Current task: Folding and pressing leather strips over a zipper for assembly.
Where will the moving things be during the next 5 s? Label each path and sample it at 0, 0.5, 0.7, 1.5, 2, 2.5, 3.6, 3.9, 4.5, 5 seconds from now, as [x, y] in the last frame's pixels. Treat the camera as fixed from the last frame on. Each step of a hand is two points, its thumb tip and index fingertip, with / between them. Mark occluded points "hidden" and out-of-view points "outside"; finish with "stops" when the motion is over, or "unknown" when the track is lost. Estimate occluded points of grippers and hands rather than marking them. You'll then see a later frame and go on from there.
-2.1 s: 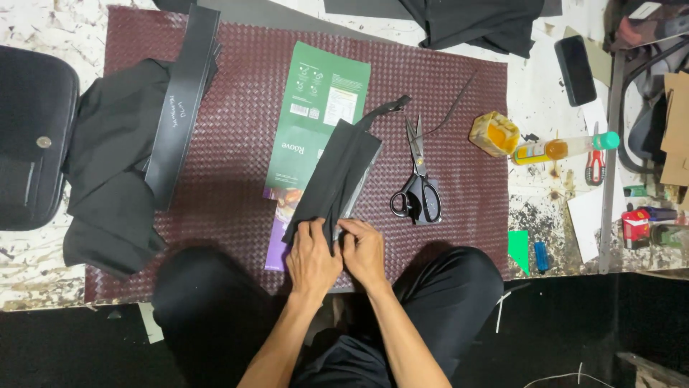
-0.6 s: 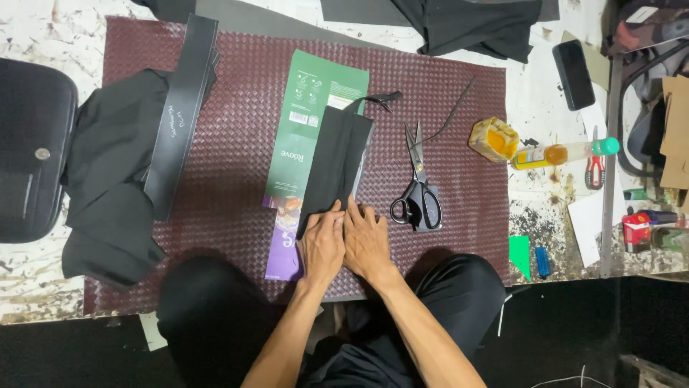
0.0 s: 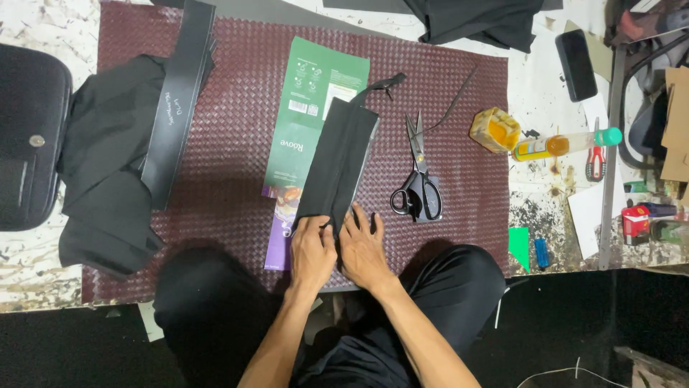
black leather zipper panel: [335, 169] [333, 169] [336, 167] [337, 163] [340, 162] [341, 170] [343, 167] [342, 168] [350, 171] [356, 199]
left hand: [327, 230]/[328, 221] [343, 227]/[328, 218] [336, 224]/[340, 223] [340, 218]/[328, 219] [332, 213]/[334, 215] [324, 217]/[324, 211] [340, 212]/[351, 192] [338, 217]/[352, 197] [332, 214]/[316, 205] [350, 228]/[320, 189]
right hand: [351, 251]/[335, 215] [353, 251]/[336, 231] [349, 250]/[334, 228] [355, 249]/[338, 230] [356, 247]/[336, 231] [332, 240]/[339, 239] [343, 239]/[346, 240] [351, 235]/[358, 219] [329, 249]/[341, 218] [374, 248]/[371, 236]

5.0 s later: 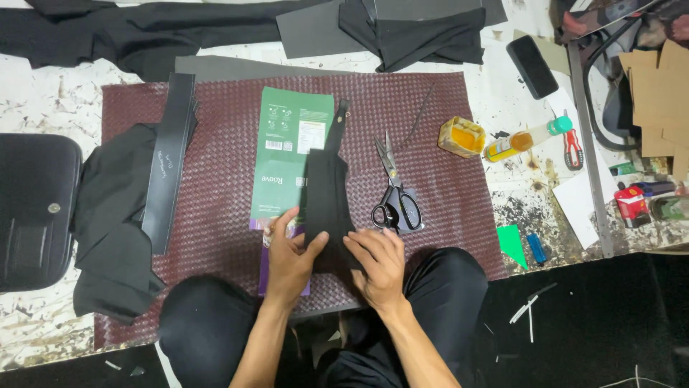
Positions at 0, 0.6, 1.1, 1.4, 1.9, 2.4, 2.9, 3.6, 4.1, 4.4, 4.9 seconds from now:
black leather zipper panel: [327, 210] [368, 285] [370, 291] [379, 296] [378, 302] [374, 310] [375, 310] [351, 277] [323, 243] [317, 243] [324, 244]
left hand: [325, 237]/[298, 208] [368, 279]/[368, 273] [365, 287]/[366, 278] [368, 299]/[369, 292] [358, 304]/[362, 290] [358, 322]/[367, 305] [361, 332]/[372, 305] [247, 249]/[317, 231] [314, 270]/[305, 228] [334, 275]/[314, 237] [332, 273]/[320, 235]
right hand: [347, 251]/[341, 240] [400, 308]/[390, 299] [415, 322]/[407, 313] [424, 320]/[405, 311] [441, 327]/[425, 327] [417, 321]/[406, 319] [412, 323]/[403, 322] [398, 327]/[398, 322] [443, 231]/[401, 222] [371, 282]/[371, 255] [376, 281]/[380, 272]

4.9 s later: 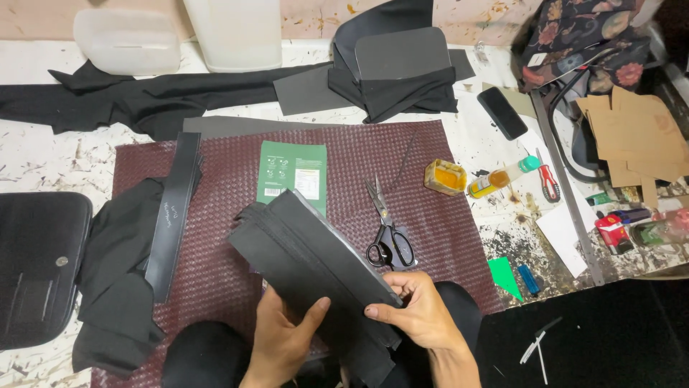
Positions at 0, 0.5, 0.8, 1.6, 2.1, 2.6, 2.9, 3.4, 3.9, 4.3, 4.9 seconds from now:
black leather zipper panel: [318, 280] [331, 281] [333, 277] [318, 262] [298, 262] [309, 253] [304, 245] [302, 251] [302, 252] [303, 260] [318, 271]
left hand: [325, 308]/[313, 272] [338, 307]/[328, 279] [334, 297]/[324, 275] [341, 281]/[323, 268] [315, 272]/[302, 261] [280, 260]/[274, 236] [236, 244]/[237, 230] [228, 239]/[241, 224] [230, 244]/[246, 232] [240, 250]/[247, 239] [294, 266]/[294, 248]
right hand: [369, 315]/[372, 305] [373, 296]/[373, 287] [378, 288]/[375, 272] [376, 289]/[381, 269] [364, 255]/[362, 234] [387, 243]/[385, 224] [408, 246]/[406, 234] [347, 245]/[355, 215] [363, 234]/[358, 221] [361, 247]/[356, 230] [356, 258]/[357, 248]

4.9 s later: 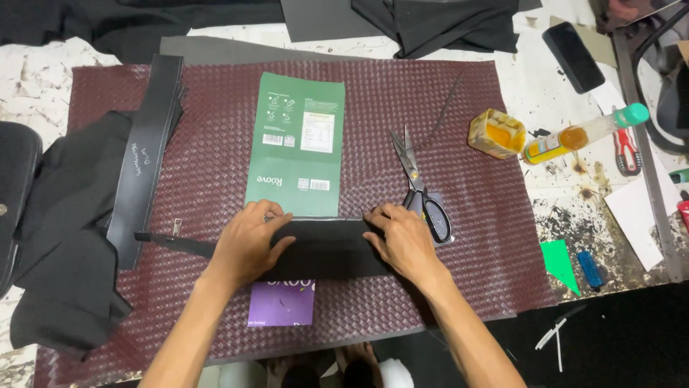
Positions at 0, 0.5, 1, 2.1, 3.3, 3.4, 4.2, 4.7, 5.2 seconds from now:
left hand: [289, 241]/[290, 219] [292, 236]/[290, 217] [312, 241]/[314, 227] [322, 229]/[321, 229] [318, 249]/[315, 246] [321, 251]/[317, 251] [319, 234]/[312, 230] [316, 231]/[306, 226] [311, 225]/[299, 221]
right hand: [366, 237]/[369, 225] [368, 232]/[369, 225] [348, 241]/[350, 230] [349, 229]/[343, 233] [345, 245]/[344, 244] [345, 247]/[344, 246] [348, 239]/[351, 229] [350, 231]/[350, 213] [326, 246]/[323, 243]

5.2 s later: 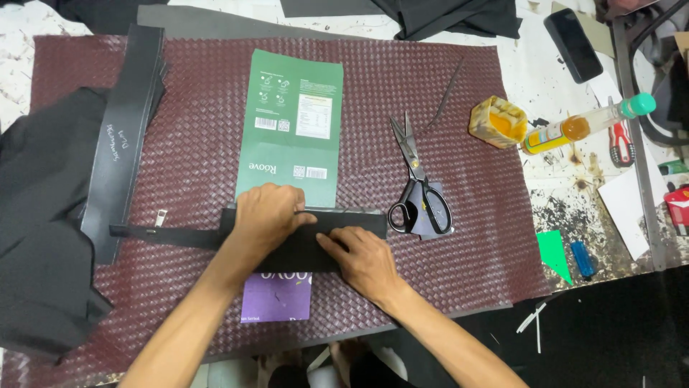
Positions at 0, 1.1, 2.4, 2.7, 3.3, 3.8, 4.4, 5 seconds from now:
left hand: [307, 219]/[294, 216] [312, 209]/[292, 202] [312, 202]/[290, 201] [312, 203]/[293, 199] [316, 241]/[320, 233] [306, 253]/[323, 229] [323, 251]/[331, 226] [340, 248]/[344, 222]
right hand: [326, 243]/[321, 240] [327, 253]/[310, 243] [328, 220]/[338, 212] [334, 215]/[345, 213] [332, 218]/[347, 212] [344, 215]/[356, 211] [346, 214]/[355, 212] [349, 213]/[360, 208]

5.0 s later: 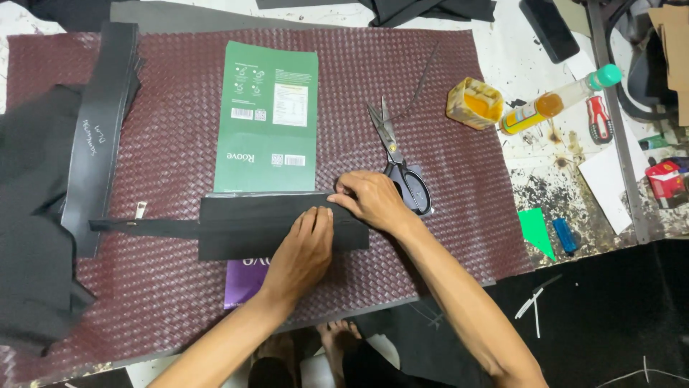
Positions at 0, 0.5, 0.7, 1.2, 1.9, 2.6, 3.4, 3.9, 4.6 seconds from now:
left hand: [325, 234]/[328, 208] [330, 236]/[336, 208] [337, 249]/[344, 213] [332, 252]/[333, 212] [325, 256]/[317, 218] [289, 264]/[269, 225] [294, 265]/[268, 228] [283, 265]/[242, 220] [265, 276]/[215, 210]
right hand: [333, 199]/[344, 194] [352, 230]/[344, 212] [349, 230]/[341, 207] [354, 248]/[349, 214] [332, 245]/[333, 218] [306, 223]/[301, 205] [243, 201]/[249, 198] [269, 219]/[259, 209] [247, 268]/[240, 217]

